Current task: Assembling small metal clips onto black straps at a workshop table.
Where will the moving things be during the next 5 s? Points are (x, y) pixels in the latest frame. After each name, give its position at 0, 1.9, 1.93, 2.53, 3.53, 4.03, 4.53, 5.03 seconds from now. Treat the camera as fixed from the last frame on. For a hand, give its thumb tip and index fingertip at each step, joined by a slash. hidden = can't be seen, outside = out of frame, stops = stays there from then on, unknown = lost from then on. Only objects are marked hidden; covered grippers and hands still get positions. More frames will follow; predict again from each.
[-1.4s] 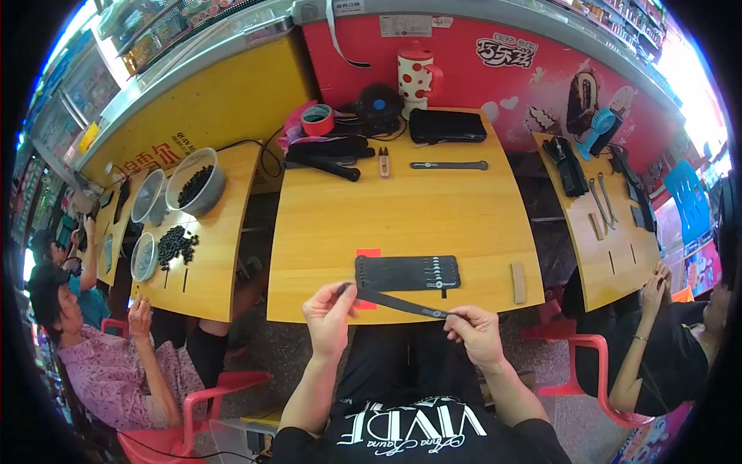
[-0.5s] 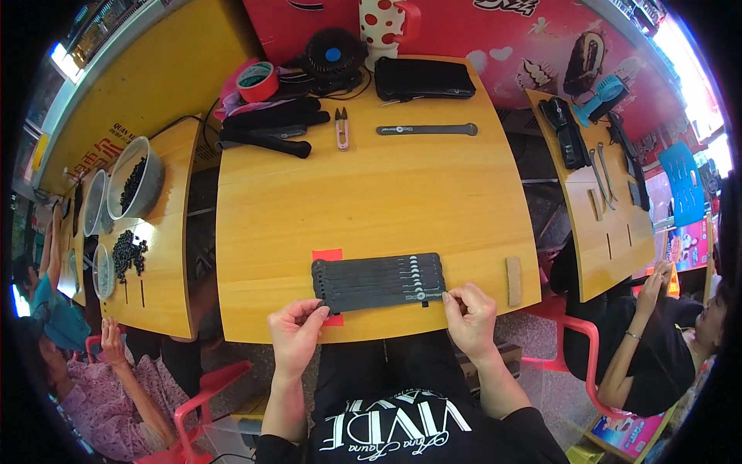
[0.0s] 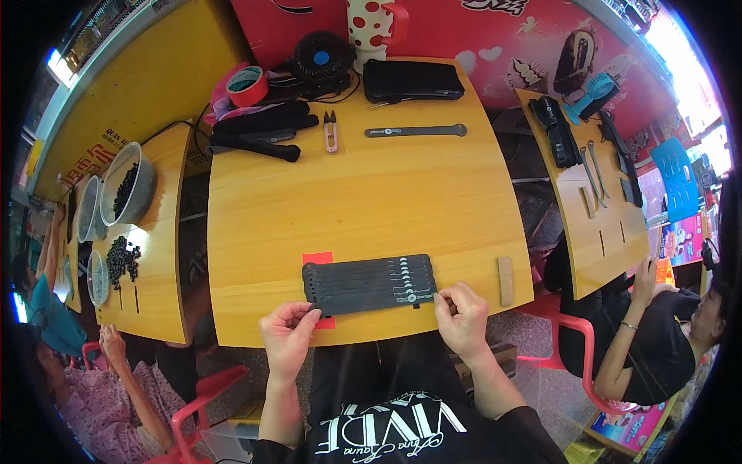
left hand: (316, 312)/(314, 307) (316, 308)/(315, 307) (316, 308)/(315, 307) (316, 307)/(315, 309) (308, 307)/(300, 302) (316, 308)/(307, 306) (318, 323)/(316, 313) (328, 322)/(315, 305)

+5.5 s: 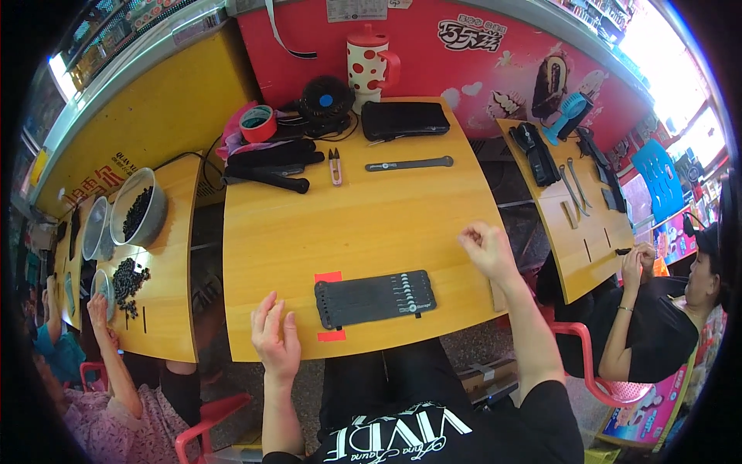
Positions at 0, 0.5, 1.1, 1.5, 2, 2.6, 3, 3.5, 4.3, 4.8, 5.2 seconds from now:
black strap with white logo: (409, 164) (409, 164) (409, 164) (409, 167) (394, 251) (388, 335) (380, 317) (379, 315) (379, 317) (380, 317) (389, 319)
left hand: (291, 318)/(284, 305) (328, 332)/(324, 311) (366, 332)/(364, 309) (334, 329)/(328, 310) (370, 300)/(373, 269) (337, 336)/(334, 326) (331, 325)/(329, 321) (328, 325)/(327, 318) (325, 325)/(320, 319) (324, 327)/(319, 320) (347, 366)/(349, 359)
right hand: (462, 237)/(465, 236) (427, 276)/(429, 263) (425, 281)/(425, 262) (449, 166)/(456, 159) (427, 249)/(427, 250) (437, 333)/(431, 329) (432, 311)/(429, 308) (436, 309)/(437, 304) (437, 310)/(438, 308) (438, 310)/(438, 307) (442, 324)/(444, 324)

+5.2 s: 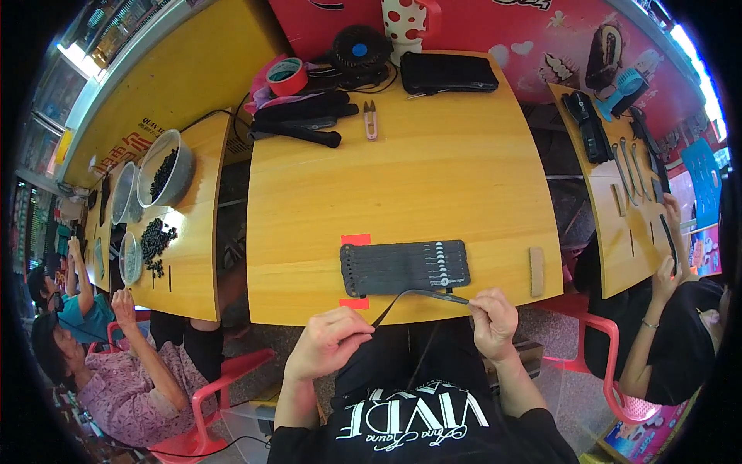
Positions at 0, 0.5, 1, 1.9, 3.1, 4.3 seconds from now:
black strap with white logo: (415, 292) (430, 320) (410, 291) (408, 293) (408, 292) (399, 301)
left hand: (366, 338)/(369, 332) (370, 344)/(373, 336) (352, 293)/(348, 288) unknown
right hand: (473, 302)/(474, 303) (489, 304)/(489, 305) (475, 284)/(474, 282) (471, 286)/(472, 282) (472, 288)/(476, 285) (414, 310)/(400, 296)

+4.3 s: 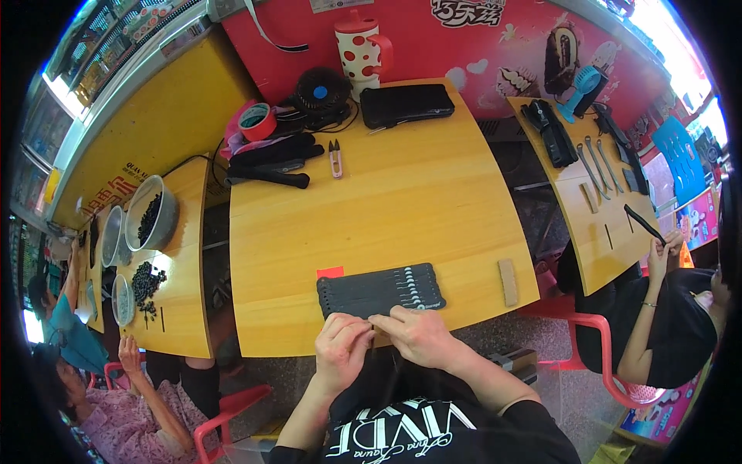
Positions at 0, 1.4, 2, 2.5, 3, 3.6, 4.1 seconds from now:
black strap with white logo: (378, 327) (396, 369) (388, 324) stops
left hand: (367, 336)/(369, 325) (362, 364)/(361, 361) (330, 332)/(329, 324) stops
right hand: (394, 334)/(378, 322) (442, 366)/(432, 364) (447, 317)/(447, 308) (446, 312)/(448, 311) stops

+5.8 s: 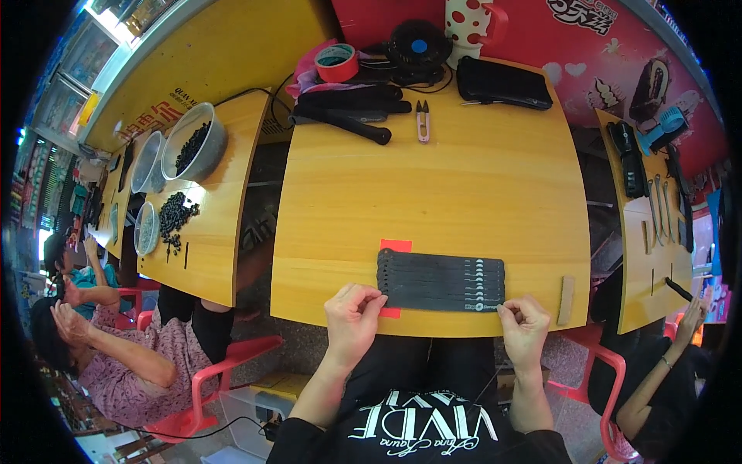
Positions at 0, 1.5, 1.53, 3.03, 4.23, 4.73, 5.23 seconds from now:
left hand: (381, 297)/(378, 297) (382, 301)/(377, 282) (382, 301)/(376, 282) (409, 284)/(393, 233) (392, 282)/(382, 236) (377, 298)/(355, 254) (400, 337)/(380, 276)
right hand: (503, 308)/(506, 309) (502, 304)/(506, 306) (501, 304)/(506, 306) (441, 247)/(440, 238) (459, 292)/(484, 245) (501, 308)/(522, 283) (464, 327)/(508, 290)

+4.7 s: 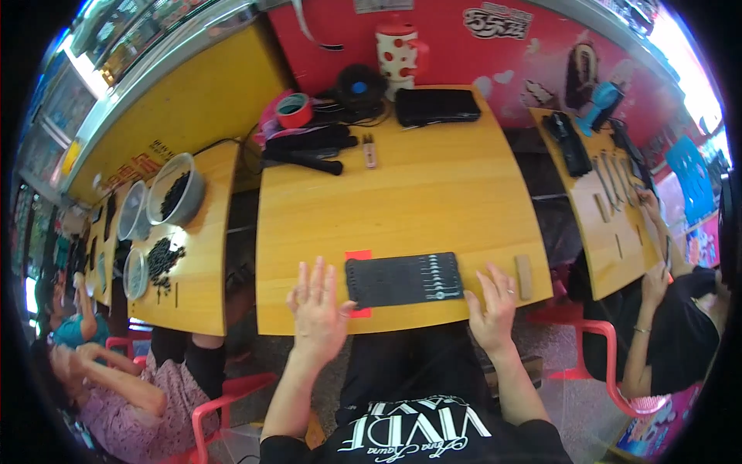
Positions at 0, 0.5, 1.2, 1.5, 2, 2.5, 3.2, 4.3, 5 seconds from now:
small brown cardboard piece: (524, 276) (524, 276) (524, 276) (524, 276) (524, 276) (524, 276) (524, 276) (524, 275) (447, 275)
left hand: (352, 305)/(327, 268) (378, 338)/(351, 285) (412, 339)/(401, 280) (458, 340)/(450, 276) (445, 334)/(444, 277) (393, 324)/(374, 279) (354, 284)/(337, 263) (394, 312)/(371, 269) (436, 318)/(426, 277)
right hand: (465, 296)/(480, 271) (435, 320)/(470, 281) (441, 320)/(471, 280) (474, 281)/(483, 256) (472, 277)/(472, 264) (466, 292)/(467, 275) (441, 303)/(442, 285) (525, 284)/(535, 270) (454, 271)/(455, 261)

